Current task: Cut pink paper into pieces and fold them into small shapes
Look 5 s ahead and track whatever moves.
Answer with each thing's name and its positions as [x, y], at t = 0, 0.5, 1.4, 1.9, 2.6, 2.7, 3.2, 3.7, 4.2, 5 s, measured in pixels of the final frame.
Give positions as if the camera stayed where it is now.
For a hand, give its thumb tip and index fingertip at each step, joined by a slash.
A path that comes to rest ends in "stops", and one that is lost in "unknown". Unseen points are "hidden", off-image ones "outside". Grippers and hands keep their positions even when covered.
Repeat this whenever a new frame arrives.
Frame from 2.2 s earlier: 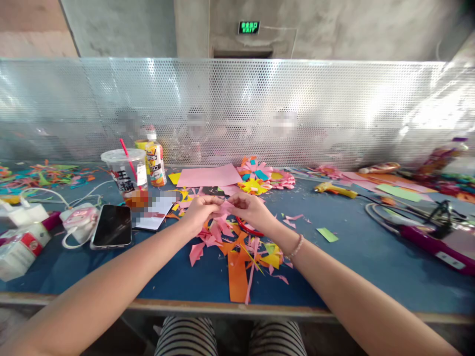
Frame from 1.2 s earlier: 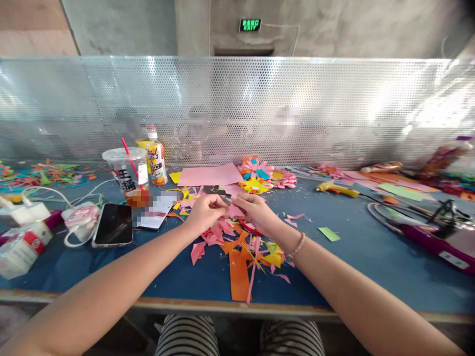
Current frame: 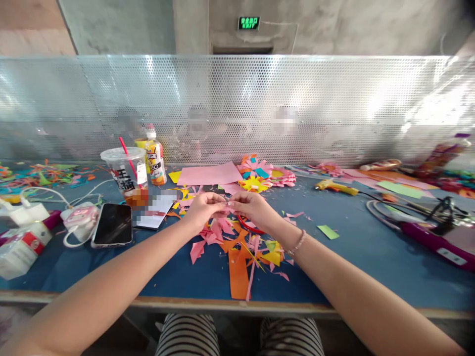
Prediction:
small folded pink paper piece: [228, 205] [226, 204] [230, 208] [231, 208] [229, 205] [230, 207] [229, 205] [228, 206] [205, 197] hidden
left hand: [229, 204]/[226, 202] [228, 201]/[226, 202] [232, 205]/[228, 209] [228, 206]/[225, 210] [224, 198]/[224, 209] [228, 203]/[226, 211] [225, 204]/[225, 211] [223, 204]/[226, 209] [201, 200]/[207, 200] [205, 223]/[202, 227]
right hand: [228, 203]/[229, 205] [227, 202]/[228, 206] [229, 205]/[232, 214] [229, 207]/[233, 218] [231, 203]/[235, 216] [231, 205]/[235, 218] [231, 208]/[233, 217] [232, 205]/[234, 212] [236, 220]/[243, 226] [231, 216]/[230, 219]

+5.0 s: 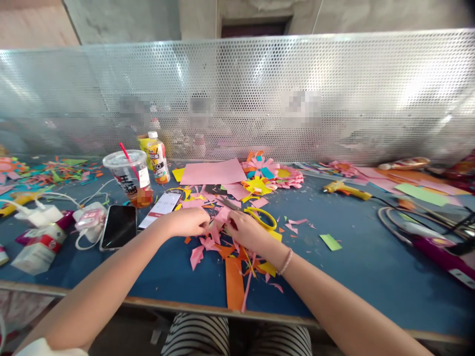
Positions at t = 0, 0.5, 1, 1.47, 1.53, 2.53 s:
bunch of folded pink paper shapes: [212, 234] [211, 235] [193, 249] [199, 246] [199, 246] [187, 243]
left hand: [204, 231]/[200, 235] [171, 246]/[174, 250] [192, 259]/[194, 237] [187, 240]/[193, 228] [188, 236]/[195, 228] [189, 249]/[196, 235]
right hand: [230, 222]/[229, 225] [214, 214]/[218, 221] [212, 232]/[212, 230] [215, 226]/[210, 227] [215, 225]/[210, 225] [244, 218]/[239, 215]

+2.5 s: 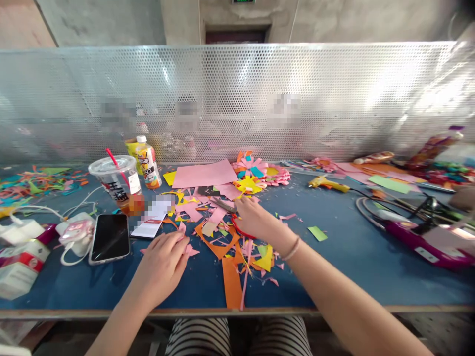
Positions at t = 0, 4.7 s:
red and yellow handled scissors: [237, 215] [316, 216]
bunch of folded pink paper shapes: [183, 247] [174, 257]
left hand: [184, 253]/[191, 239] [187, 238]/[196, 211]
right hand: [237, 218]/[232, 215] [275, 347]/[245, 316]

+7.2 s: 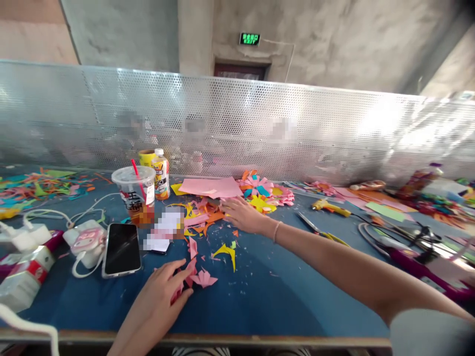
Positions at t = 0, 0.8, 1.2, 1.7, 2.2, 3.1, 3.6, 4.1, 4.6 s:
bunch of folded pink paper shapes: [194, 277] [194, 277] [194, 277] [193, 276] [201, 286] [208, 285] [200, 282] stops
curved yellow paper scrap: [226, 254] [230, 244] hidden hidden hidden hidden hidden hidden hidden
left hand: [185, 286]/[194, 268] [186, 286]/[194, 269] [184, 288]/[192, 269] [184, 287]/[193, 273] [187, 288]/[198, 271] [208, 296]/[217, 285] [193, 293]/[203, 277] stops
right hand: [228, 218]/[219, 209] [233, 235]/[230, 240] [228, 207]/[217, 203] [189, 250]/[182, 252] [197, 246]/[190, 243] [215, 218]/[209, 217] [218, 266]/[206, 249] [216, 258]/[207, 257] [235, 219]/[225, 219]

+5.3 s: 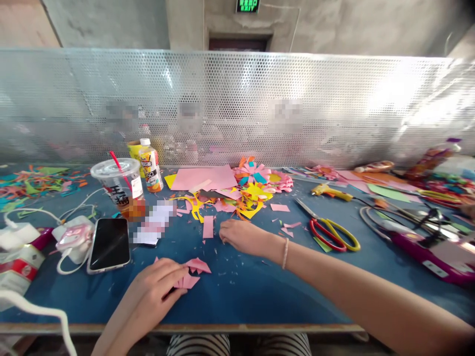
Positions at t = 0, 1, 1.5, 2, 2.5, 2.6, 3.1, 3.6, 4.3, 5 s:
right hand: [226, 239]/[225, 243] [218, 233]/[215, 234] [220, 230]/[215, 231] [216, 232]/[214, 234] [214, 231]/[215, 233] [216, 231]/[216, 234] [222, 233]/[214, 231] [219, 250]/[216, 255] [225, 252]/[223, 260] [232, 259]/[228, 262]

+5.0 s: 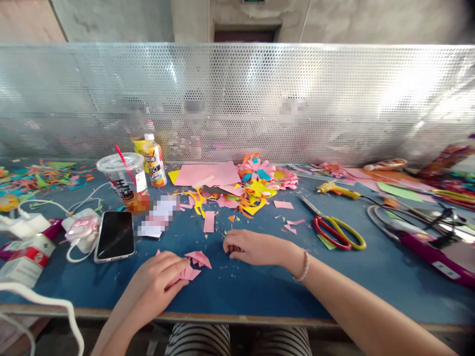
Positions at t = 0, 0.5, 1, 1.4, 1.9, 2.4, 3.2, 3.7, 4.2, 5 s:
bunch of folded pink paper shapes: [191, 267] [191, 267] [191, 267] [191, 267] [191, 267] [191, 267] [189, 268] [208, 238] [230, 214] [225, 220]
small pink paper rectangle: [209, 222] [209, 222] [209, 222] [209, 222] [209, 222] [208, 217] [210, 203] hidden hidden hidden
left hand: [185, 276]/[193, 264] [184, 277]/[192, 266] [184, 277]/[192, 265] [183, 277]/[191, 265] [183, 277]/[192, 264] [185, 279]/[194, 266] [172, 282]/[179, 241] [203, 243]/[210, 232] [219, 220]/[228, 212] [217, 216]/[217, 209]
right hand: [233, 253]/[229, 256] [236, 236]/[230, 243] [231, 265]/[228, 269] [228, 258]/[222, 260] [241, 273]/[219, 254] [221, 251]/[203, 241] [203, 286]/[190, 241] [215, 245]/[206, 230] [240, 211]/[241, 212] [237, 211]/[241, 215]

